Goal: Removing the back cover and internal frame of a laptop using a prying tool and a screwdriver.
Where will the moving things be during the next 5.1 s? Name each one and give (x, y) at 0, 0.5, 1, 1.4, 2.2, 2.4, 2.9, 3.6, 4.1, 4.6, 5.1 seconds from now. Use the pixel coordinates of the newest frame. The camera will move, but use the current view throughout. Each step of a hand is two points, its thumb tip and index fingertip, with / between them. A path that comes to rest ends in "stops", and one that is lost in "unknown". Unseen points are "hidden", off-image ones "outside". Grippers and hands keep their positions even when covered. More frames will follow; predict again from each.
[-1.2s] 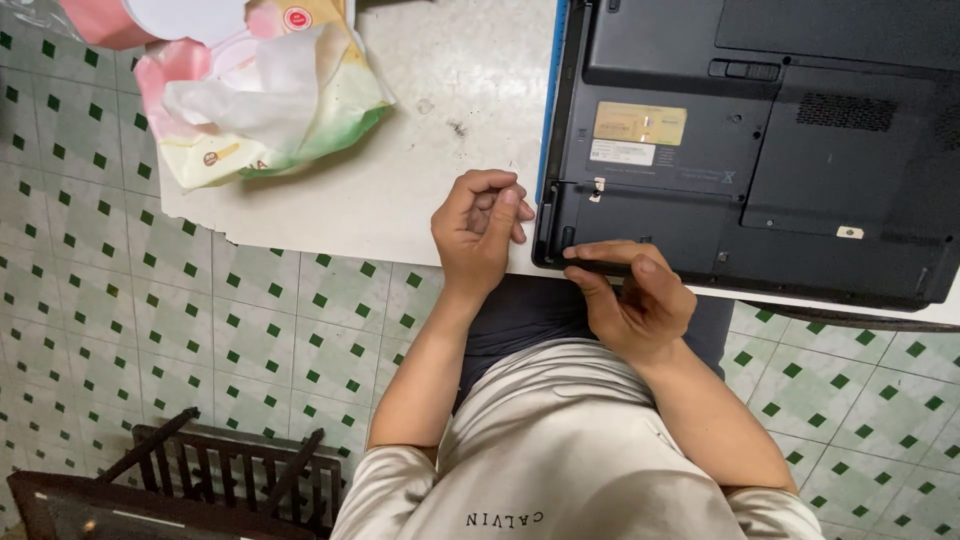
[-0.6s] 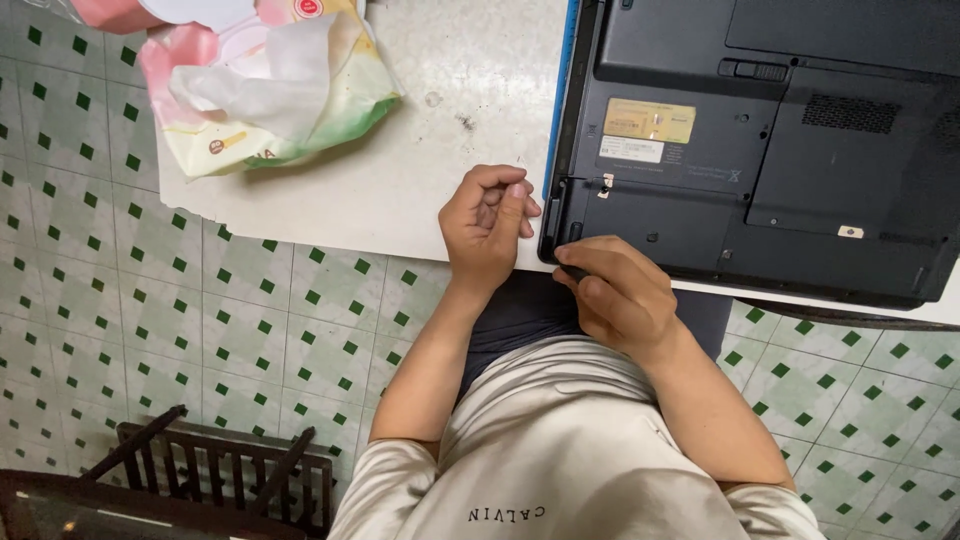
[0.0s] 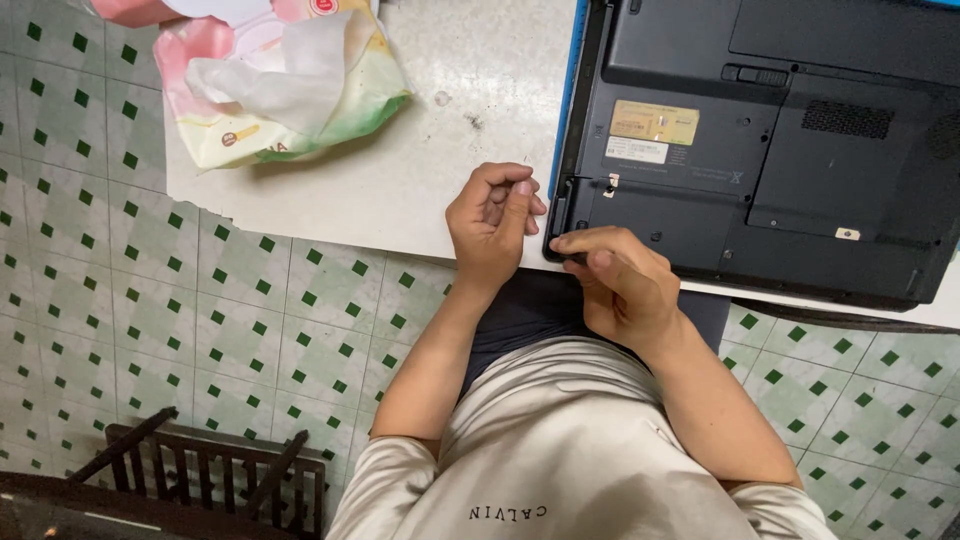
black screwdriver: (579, 258) (580, 262) (586, 266) (582, 271) (589, 256) (581, 257) (586, 264) (587, 256) (593, 260) (605, 257) (595, 258)
left hand: (520, 181)/(529, 177) (506, 201)/(511, 200) (525, 237)/(530, 228) (539, 251)/(549, 233) (540, 240)/(546, 231) (538, 239)/(545, 229) (542, 244)/(547, 230) stops
right hand: (568, 259)/(580, 249) (565, 266)/(598, 253) (568, 269)/(587, 263) (569, 278)/(576, 270) (570, 266)/(605, 264) (564, 267)/(600, 256) (577, 267)/(595, 264) (574, 260)/(613, 256) (581, 261)/(615, 253) (587, 262)/(648, 252) (581, 261)/(627, 254)

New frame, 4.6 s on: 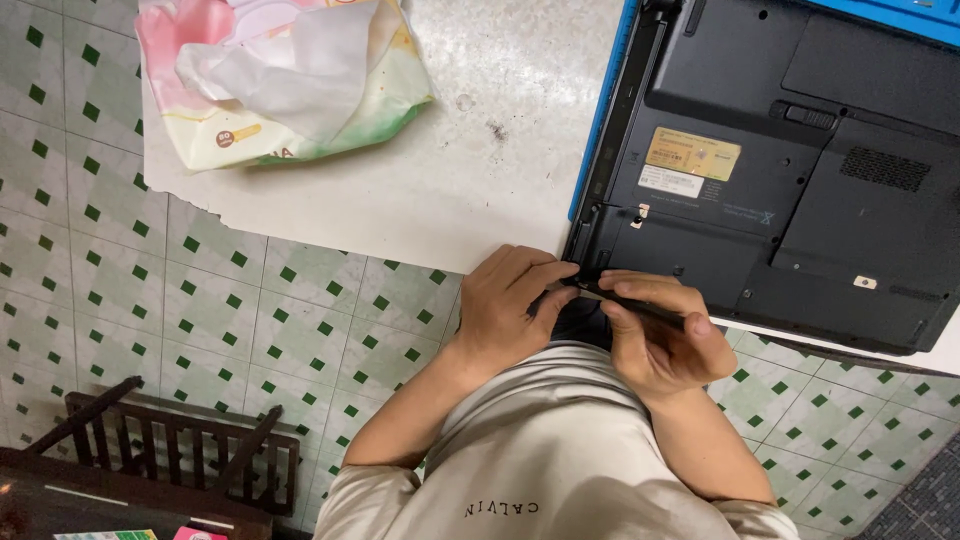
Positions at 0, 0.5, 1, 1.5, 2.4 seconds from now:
black screwdriver: (642, 307) (629, 305) (625, 310) (615, 304) (613, 308)
right hand: (617, 303)/(698, 318) (608, 299)/(670, 312) (608, 301)/(640, 310) (599, 300)/(644, 311) (600, 301)/(648, 313)

